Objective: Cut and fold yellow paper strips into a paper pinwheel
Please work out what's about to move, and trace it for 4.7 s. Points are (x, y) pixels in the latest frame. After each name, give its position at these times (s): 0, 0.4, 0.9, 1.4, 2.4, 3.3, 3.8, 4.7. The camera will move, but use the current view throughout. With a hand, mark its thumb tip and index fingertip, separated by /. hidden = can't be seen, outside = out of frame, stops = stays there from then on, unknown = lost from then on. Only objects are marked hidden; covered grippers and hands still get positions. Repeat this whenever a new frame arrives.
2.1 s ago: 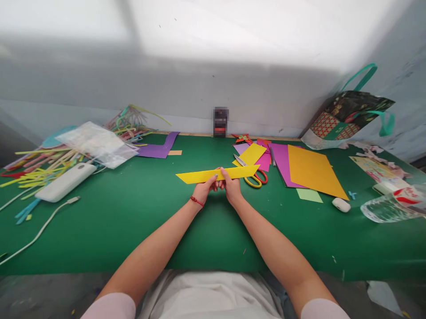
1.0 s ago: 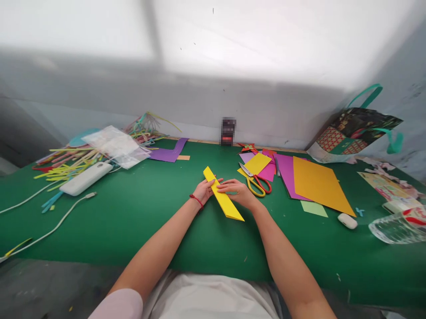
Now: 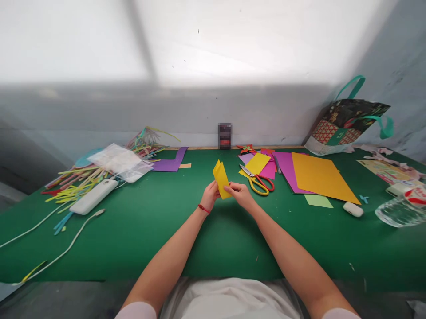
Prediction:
folded yellow paper strip: (222, 181) (216, 191) (223, 201) (231, 194) (231, 200) (231, 202) (231, 198) (231, 196)
left hand: (222, 182)/(225, 180) (212, 179)/(215, 179) (220, 179)/(221, 181) (229, 188)/(226, 190) (230, 193)/(233, 189) (230, 196)/(235, 194) (231, 191)/(234, 187) (231, 191)/(231, 187)
right hand: (224, 188)/(232, 196) (220, 197)/(218, 197) (221, 192)/(223, 195) (226, 186)/(224, 186) (229, 191)/(220, 181) (229, 195)/(219, 189) (230, 191)/(222, 184) (228, 188)/(223, 185)

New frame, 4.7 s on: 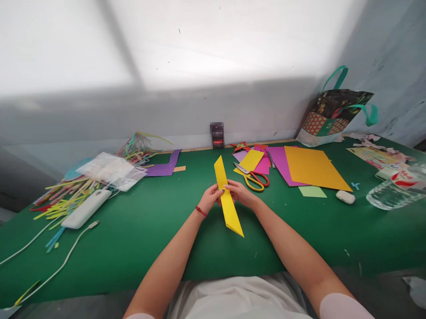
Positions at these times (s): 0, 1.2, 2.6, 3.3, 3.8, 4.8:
folded yellow paper strip: (226, 196) (228, 204) (230, 191) (218, 176) (218, 176) (225, 180)
left hand: (226, 190)/(227, 186) (234, 200)/(238, 203) (223, 192)/(228, 189) (220, 185)/(219, 189) (223, 187)/(217, 183) (218, 185)/(215, 178)
right hand: (223, 187)/(218, 185) (223, 181)/(232, 193) (227, 184)/(221, 175) (219, 185)/(216, 187) (218, 186)/(218, 186) (231, 176)/(235, 175)

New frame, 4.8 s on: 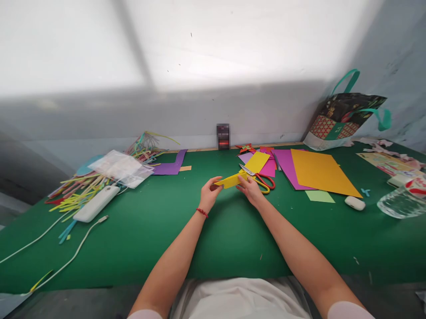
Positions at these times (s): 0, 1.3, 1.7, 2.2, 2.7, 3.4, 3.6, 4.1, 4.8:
folded yellow paper strip: (231, 181) (236, 181) (237, 180) (240, 180) (240, 179) (237, 178) (235, 177) (236, 177) (238, 180)
left hand: (224, 185)/(221, 178) (229, 187)/(226, 183) (224, 183)/(227, 183) (224, 183)/(227, 185) (228, 185)/(229, 188) (227, 184)/(227, 191) (227, 184)/(227, 191) (230, 187)/(229, 190) (229, 185)/(231, 194)
right hand: (237, 177)/(241, 176) (239, 176)/(242, 174) (241, 174)/(243, 173) (229, 183)/(230, 189) (231, 182)/(235, 187) (231, 181)/(233, 193) (230, 183)/(237, 197) (230, 183)/(238, 198) (233, 180)/(236, 189)

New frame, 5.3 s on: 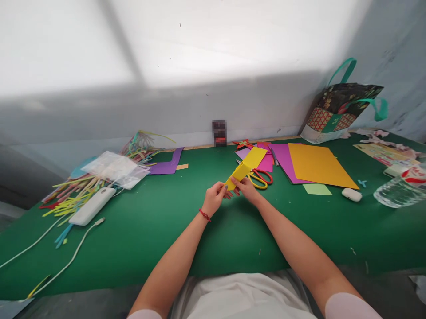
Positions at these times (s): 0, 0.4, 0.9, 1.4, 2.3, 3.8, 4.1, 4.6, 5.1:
left hand: (229, 186)/(228, 191) (230, 186)/(227, 192) (231, 187)/(232, 187) (227, 183)/(230, 193) (228, 183)/(228, 191) (220, 178)/(227, 187) (229, 185)/(229, 191) stops

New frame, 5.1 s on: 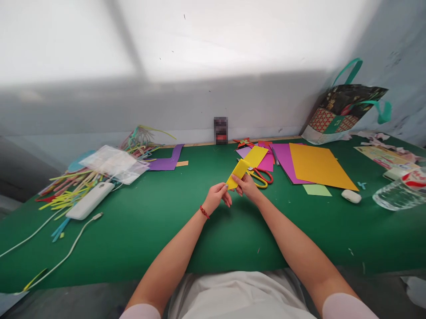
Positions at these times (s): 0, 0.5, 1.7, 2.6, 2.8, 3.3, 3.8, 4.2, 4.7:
right hand: (231, 175)/(235, 184) (227, 181)/(231, 188) (232, 174)/(238, 182) (237, 169)/(242, 179) (238, 168)/(243, 180) (238, 169)/(240, 178) (231, 177)/(238, 186) (228, 183)/(236, 193) (226, 184)/(234, 192)

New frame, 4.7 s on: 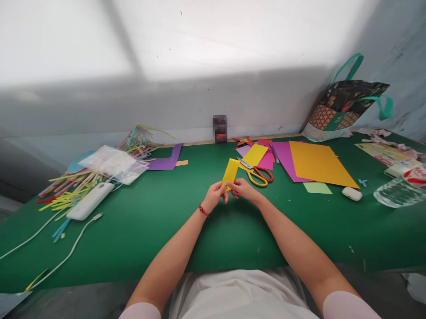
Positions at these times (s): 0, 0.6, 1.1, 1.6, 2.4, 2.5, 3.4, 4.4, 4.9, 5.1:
folded yellow paper strip: (230, 174) (234, 173) (234, 173) (233, 172) (229, 173) (226, 179) (217, 192) (224, 205) stops
left hand: (230, 184)/(232, 187) (221, 176)/(229, 189) (228, 181)/(226, 190) (228, 182)/(226, 189) (226, 180)/(225, 187) (223, 178)/(226, 183) (219, 176)/(222, 177) (221, 189)/(220, 195) (222, 190)/(218, 206) (222, 189)/(218, 205)
right hand: (225, 183)/(234, 191) (230, 177)/(239, 189) (230, 177)/(238, 189) (228, 178)/(237, 189) (226, 179)/(235, 191) (224, 184)/(235, 193) (215, 198)/(229, 203) (224, 211)/(241, 210) (226, 215)/(243, 212) (226, 214)/(244, 211)

